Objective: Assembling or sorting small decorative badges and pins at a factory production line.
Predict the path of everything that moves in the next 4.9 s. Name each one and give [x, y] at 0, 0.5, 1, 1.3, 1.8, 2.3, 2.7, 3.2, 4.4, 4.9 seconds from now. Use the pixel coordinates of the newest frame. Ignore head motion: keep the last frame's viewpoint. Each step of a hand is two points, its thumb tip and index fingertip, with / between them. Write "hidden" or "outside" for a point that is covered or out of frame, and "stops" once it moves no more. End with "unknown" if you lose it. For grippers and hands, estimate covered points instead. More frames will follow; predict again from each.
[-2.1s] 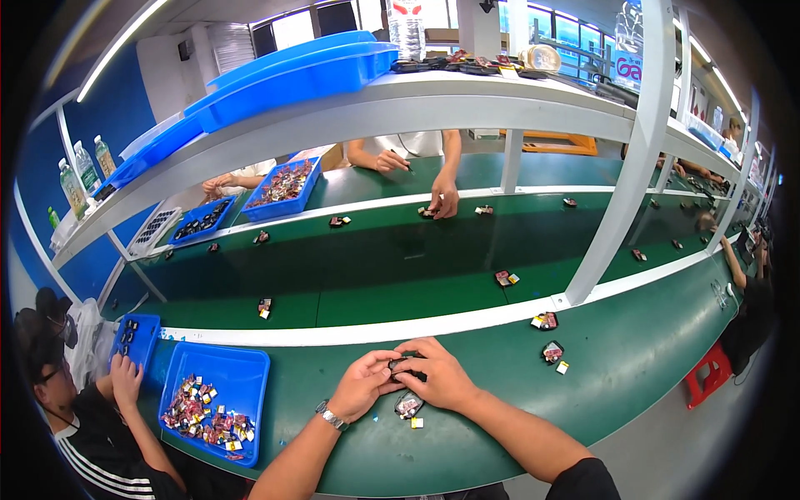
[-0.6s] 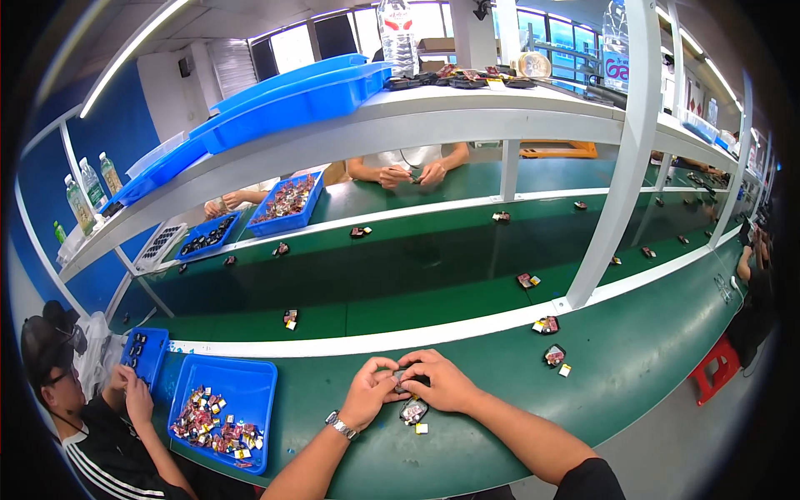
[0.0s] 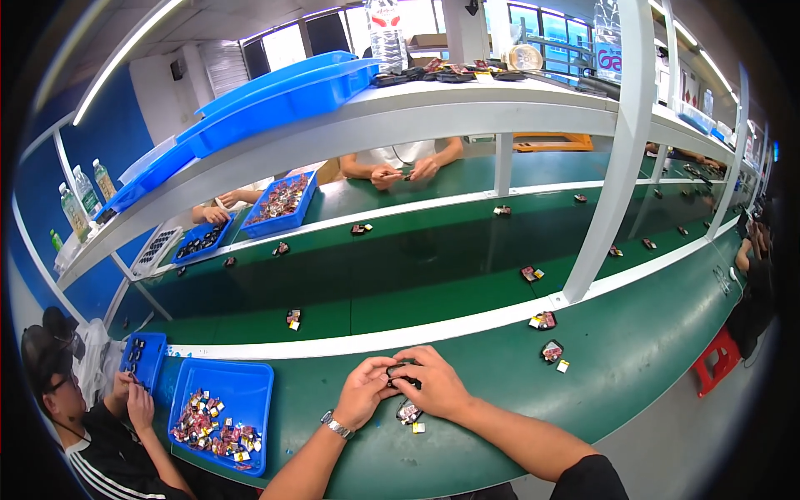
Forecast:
black badge casing with circuit board and yellow battery: [396, 375] [394, 373] [395, 374] [394, 374] [394, 372] [396, 371] [398, 371] [396, 371] [463, 288] [463, 288]
black badge casing with circuit board and yellow battery: [294, 319] [294, 319] [294, 319] [294, 319] [294, 319] [294, 319] [294, 319] [294, 319] [294, 319] [311, 343]
left hand: [385, 375]/[393, 361] [384, 375]/[389, 361] [385, 375]/[390, 361] [385, 375]/[390, 361] [384, 372]/[390, 356] [388, 373]/[393, 357] [389, 373]/[394, 358] [387, 371]/[392, 357] [384, 362]/[389, 357] [379, 356]/[380, 353]
right hand: [401, 382]/[397, 374] [399, 383]/[394, 375] [400, 382]/[395, 373] [401, 381]/[392, 373] [401, 376]/[396, 365] [403, 377]/[398, 369] [403, 377]/[400, 371] [402, 373]/[397, 368] [384, 308]/[398, 292] [389, 331]/[393, 303]

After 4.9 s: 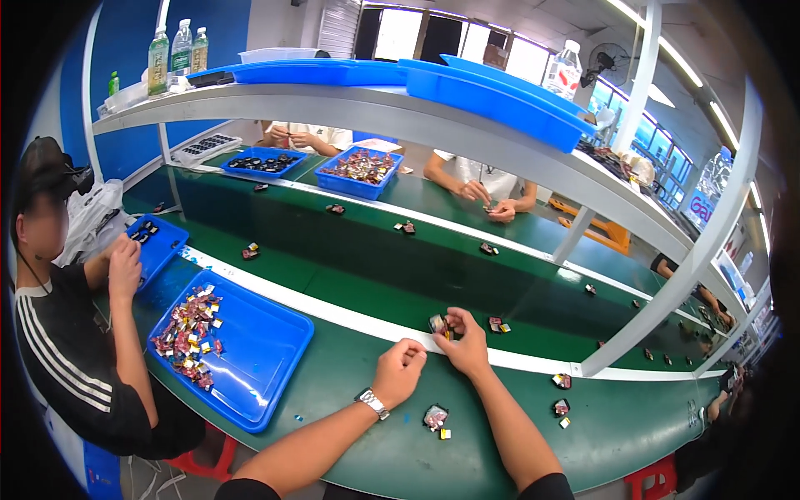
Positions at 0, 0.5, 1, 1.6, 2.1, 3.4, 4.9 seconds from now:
black badge casing with circuit board and yellow battery: [440, 325] [482, 379] [481, 377] [475, 378] [474, 379] [467, 375] [454, 374]
left hand: [423, 355]/[424, 353] [429, 371]/[435, 369] [432, 381]/[440, 363] [432, 382]/[440, 366] [434, 388]/[444, 369] [429, 375]/[433, 365] [431, 373]/[436, 362]
right hand: [436, 336]/[450, 313] [448, 392]/[453, 362] [450, 384]/[452, 376] [445, 390]/[443, 381] [445, 388]/[445, 381] [436, 386]/[434, 376] [443, 382]/[445, 373]

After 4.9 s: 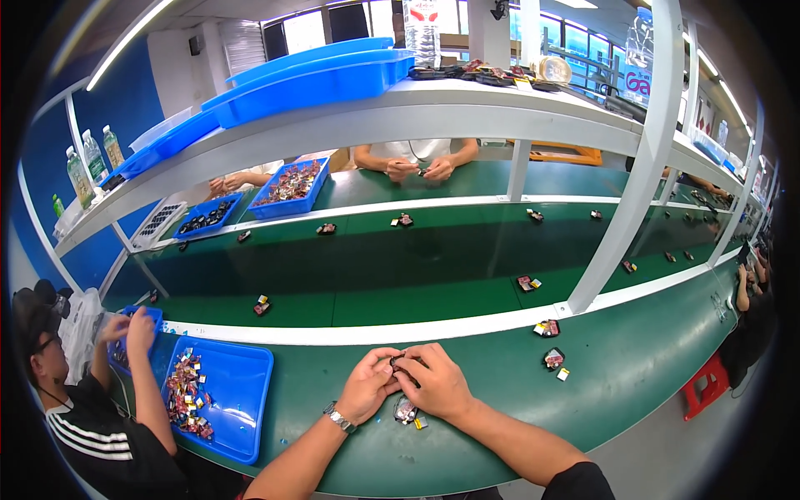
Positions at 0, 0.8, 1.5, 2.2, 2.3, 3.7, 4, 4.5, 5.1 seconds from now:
black badge casing with circuit board and yellow battery: [398, 366] [397, 366] [402, 371] [436, 321] [444, 312] [481, 296] stops
black badge casing with circuit board and yellow battery: [261, 305] [261, 305] [261, 305] [261, 305] [261, 305] [323, 388] [380, 393] [403, 387] [394, 379]
left hand: [392, 367]/[396, 354] [394, 366]/[397, 354] [394, 367]/[395, 358] [389, 356]/[386, 339] [388, 355]/[385, 338] [370, 340]/[385, 343] [393, 360]/[405, 352] [400, 371]/[409, 357] [398, 373]/[405, 359]
right hand: [404, 374]/[401, 364] [406, 370]/[403, 362] [404, 367]/[407, 358] [437, 322]/[441, 313] [444, 309]/[449, 302] [407, 373]/[389, 334] [424, 371]/[417, 339] [421, 367]/[418, 357] [417, 378]/[411, 368]

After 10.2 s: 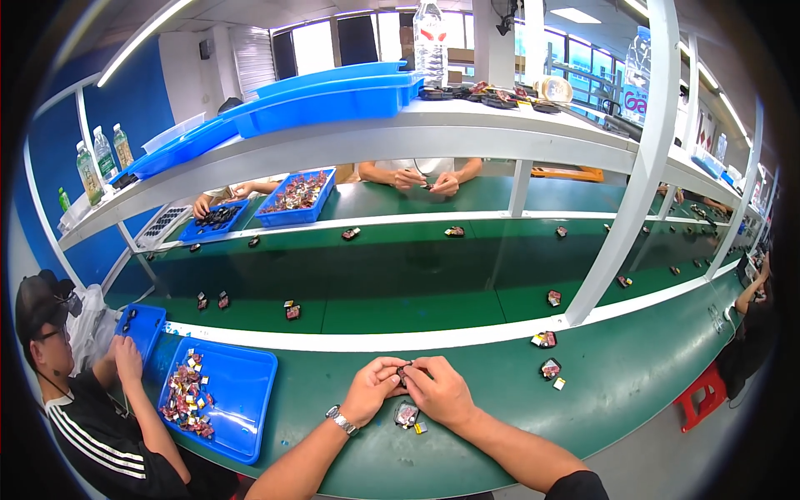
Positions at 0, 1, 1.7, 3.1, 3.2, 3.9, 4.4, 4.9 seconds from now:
black badge casing with circuit board and yellow battery: [404, 372] [405, 369] [419, 299] [473, 307] stops
black badge casing with circuit board and yellow battery: [291, 309] [291, 309] [291, 309] [402, 368] [399, 374] [399, 385] [398, 379] [405, 371]
left hand: [397, 376]/[404, 364] [394, 374]/[398, 361] [377, 360]/[380, 355] [389, 363]/[396, 351] [386, 363]/[392, 346] [390, 379]/[394, 356] [390, 378]/[399, 357] [395, 369]/[401, 358]
right hand: [411, 379]/[409, 371] [405, 384]/[405, 369] [418, 302]/[427, 281] [415, 370]/[409, 346] [410, 371]/[404, 355] [402, 378]/[401, 372] [400, 378]/[398, 371] [407, 378]/[403, 371]

